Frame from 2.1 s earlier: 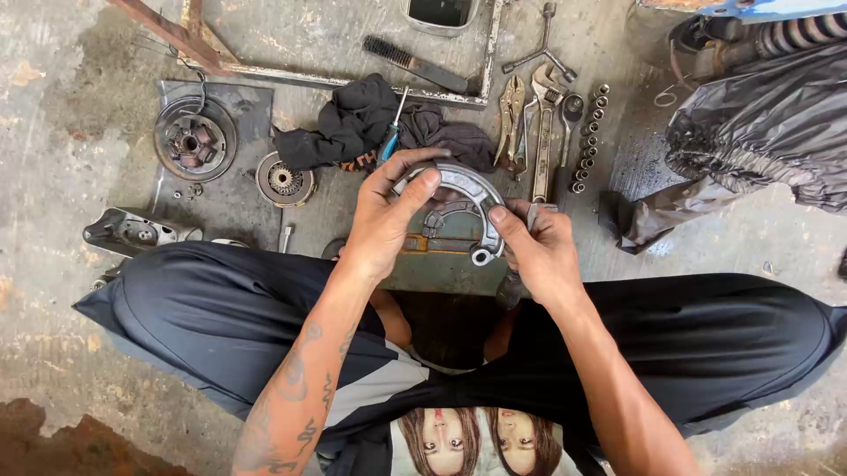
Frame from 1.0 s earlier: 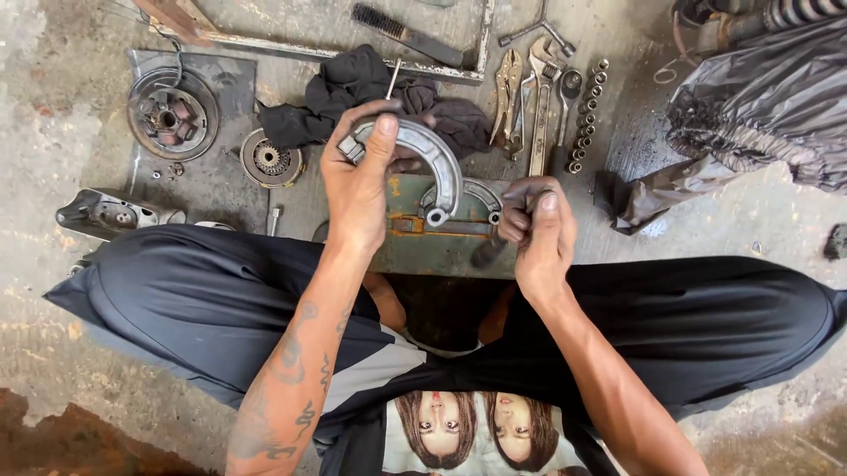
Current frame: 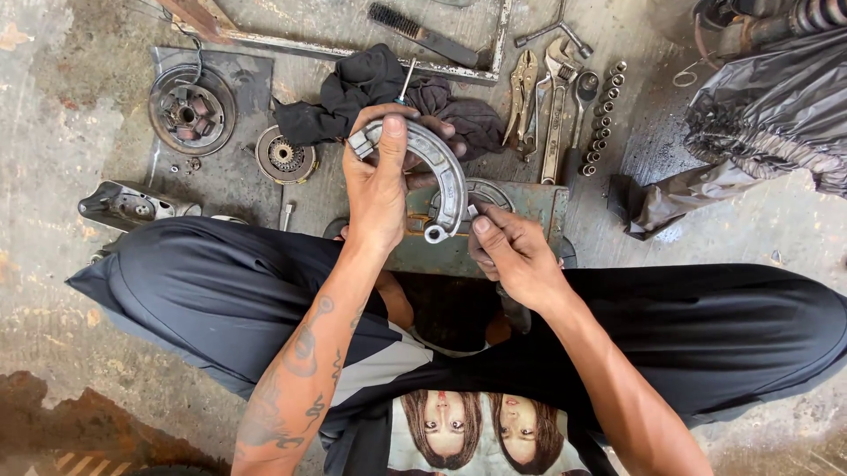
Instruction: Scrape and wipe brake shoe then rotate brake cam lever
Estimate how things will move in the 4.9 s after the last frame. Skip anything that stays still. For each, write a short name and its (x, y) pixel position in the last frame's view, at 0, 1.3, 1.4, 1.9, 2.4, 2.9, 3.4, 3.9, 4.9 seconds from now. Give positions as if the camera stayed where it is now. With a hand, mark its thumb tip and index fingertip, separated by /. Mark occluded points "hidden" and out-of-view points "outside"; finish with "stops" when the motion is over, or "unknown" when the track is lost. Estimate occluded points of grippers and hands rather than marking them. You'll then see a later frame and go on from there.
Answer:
curved silver brake shoe: (434, 151) (452, 193) (451, 191) (420, 167) (418, 164) (423, 164) (447, 176) (423, 165) (430, 169)
black-handled screwdriver: (503, 286) hidden hidden (486, 294) (486, 293) (486, 295) (499, 291) (490, 300) (486, 296)
left hand: (391, 117)/(411, 114) (456, 145)/(460, 160) (452, 142)/(459, 157) (363, 141)/(389, 132) (353, 147)/(378, 134) (367, 150)/(390, 137) (408, 144)/(429, 139) (367, 138)/(396, 133) (382, 150)/(409, 139)
right hand: (482, 222)/(455, 218) (454, 239)/(475, 276) (456, 235)/(477, 275) (461, 225)/(438, 222) (461, 223)/(437, 209) (464, 221)/(442, 220) (478, 204)/(476, 239) (461, 226)/(435, 224) (465, 217)/(469, 258)

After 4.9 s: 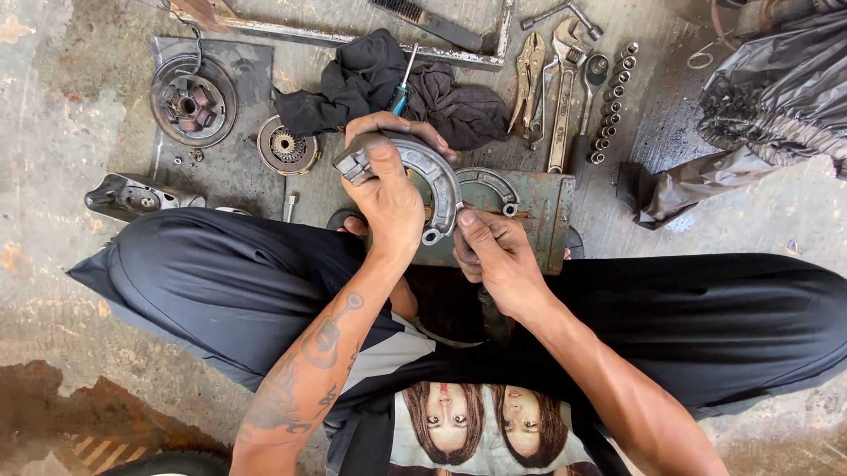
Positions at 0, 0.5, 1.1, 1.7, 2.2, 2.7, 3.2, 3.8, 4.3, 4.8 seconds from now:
curved silver brake shoe: (423, 161) (425, 161) (428, 163) (430, 160) (446, 173) (448, 172) (447, 172) (454, 180) stops
left hand: (373, 143)/(403, 130) (372, 142)/(406, 128) (386, 143)/(411, 127) (388, 132)/(416, 130) (423, 140)/(441, 139) (420, 136)/(443, 138) (421, 135)/(447, 142) (437, 141)/(455, 149) (443, 142)/(467, 146) (448, 146)/(465, 154)
right hand: (464, 210)/(468, 252) (464, 210)/(471, 250) (465, 208)/(476, 251) (469, 214)/(449, 235) (472, 204)/(477, 244) (473, 205)/(476, 245) (473, 205)/(483, 239) (474, 204)/(485, 247) stops

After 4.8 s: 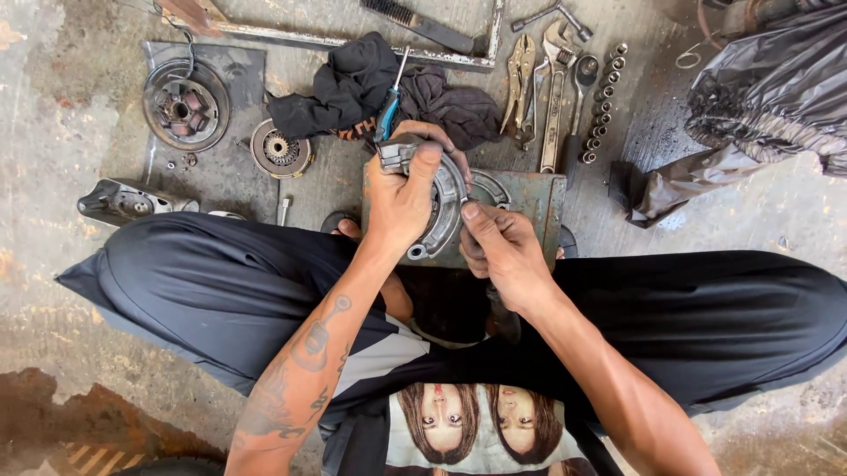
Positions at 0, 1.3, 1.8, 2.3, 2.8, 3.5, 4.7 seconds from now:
curved silver brake shoe: (449, 182) (444, 186) (451, 190) (450, 191) (454, 200) stops
left hand: (436, 147)/(453, 156) (432, 147)/(450, 155) (445, 154)/(460, 154) (451, 152)/(461, 157) (462, 156)/(471, 162) (474, 167)/(472, 166) (466, 156)/(482, 163)
right hand: (468, 203)/(479, 245) (467, 203)/(476, 238) (472, 198)/(474, 245) (471, 199)/(476, 244) (476, 193)/(480, 238) (478, 192)/(484, 233) (479, 195)/(483, 227)

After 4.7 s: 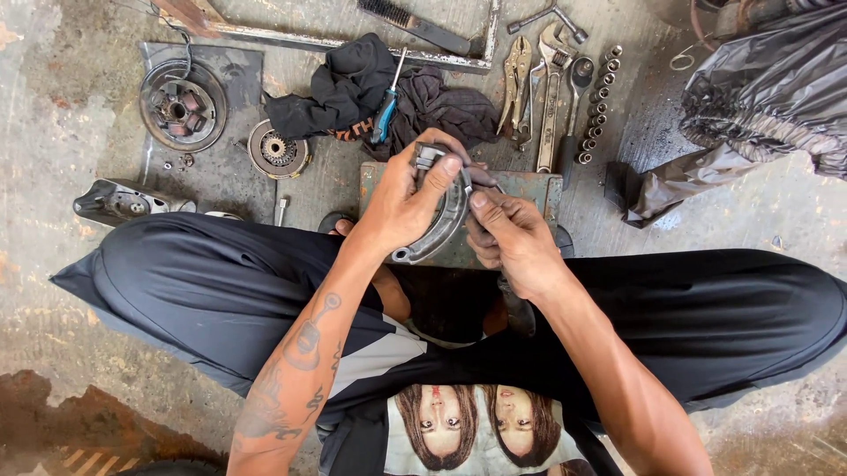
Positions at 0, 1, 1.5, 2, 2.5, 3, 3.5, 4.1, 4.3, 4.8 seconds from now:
curved silver brake shoe: (454, 204) (458, 212) (454, 194) (455, 201) (452, 204) (458, 213) (485, 154) (488, 136) (445, 142) (421, 139)
black-handled screwdriver: (506, 283) (511, 283) (504, 276) (506, 278) (510, 276) (517, 279) (514, 261) (506, 244) (507, 258) (492, 283)
left hand: (465, 153)/(480, 161) (465, 174)/(472, 177) (458, 141)/(482, 150) (459, 153)/(476, 160) (462, 154)/(478, 166) (473, 168)/(481, 172) (464, 202)/(515, 169) (466, 179)/(486, 148) (473, 164)/(486, 159) (433, 145)/(449, 145)
right hand: (477, 193)/(481, 225) (483, 190)/(485, 226) (482, 192)/(477, 225) (480, 194)/(480, 231) (478, 189)/(484, 229) (482, 182)/(488, 222) (527, 152)/(502, 194) (502, 179)/(493, 189) (477, 187)/(472, 168) (471, 193)/(449, 177)

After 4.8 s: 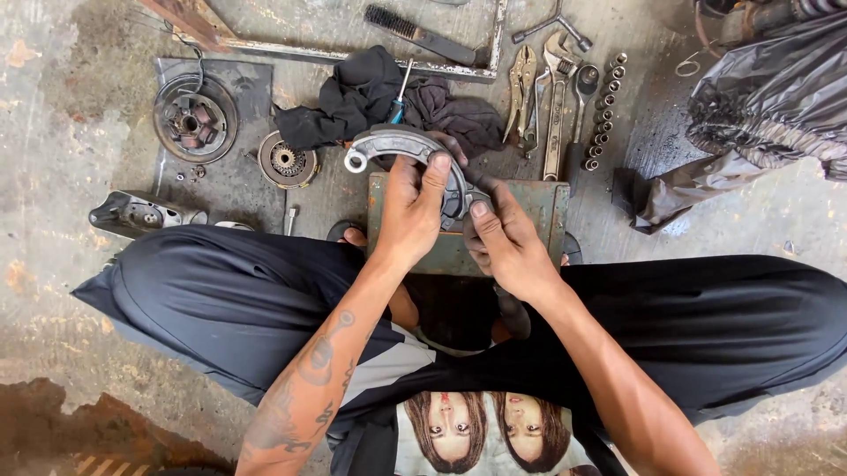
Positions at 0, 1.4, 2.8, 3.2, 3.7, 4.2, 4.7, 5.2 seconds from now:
curved silver brake shoe: (430, 149) (435, 150) (454, 165) (443, 157) (436, 158) (448, 161) (442, 157) (435, 156)
black-handled screwdriver: (502, 291) (505, 287) (510, 293) (514, 299) (513, 303) (512, 303) (516, 303) (513, 310)
left hand: (442, 155)/(457, 155) (429, 148)/(462, 146) (454, 161)/(477, 164) (439, 152)/(465, 163) (432, 154)/(458, 162) (449, 159)/(477, 166) (435, 153)/(463, 160) (432, 149)/(458, 155)
right hand: (480, 201)/(458, 186) (477, 197)/(477, 234) (487, 193)/(480, 235) (479, 200)/(474, 243) (478, 201)/(476, 246) (481, 194)/(478, 244) (485, 196)/(478, 241) (478, 202)/(477, 249)

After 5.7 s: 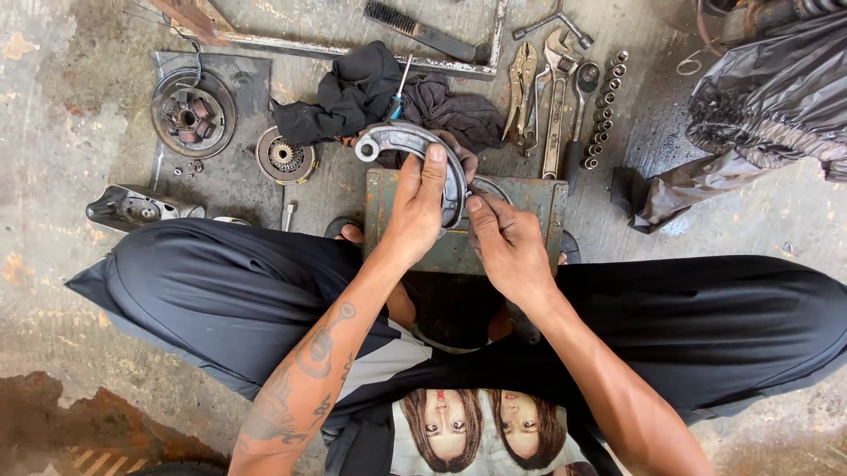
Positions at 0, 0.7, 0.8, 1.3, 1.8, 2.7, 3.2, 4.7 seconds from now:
curved silver brake shoe: (439, 153) (440, 154) (437, 148) (439, 150) (441, 154) (455, 161) (452, 161) (452, 167)
left hand: (439, 149)/(466, 157) (439, 153)/(463, 161) (430, 145)/(459, 152) (436, 148)/(467, 155) (440, 150)/(469, 161) (450, 144)/(460, 176) (440, 145)/(464, 166) (445, 150)/(466, 124)

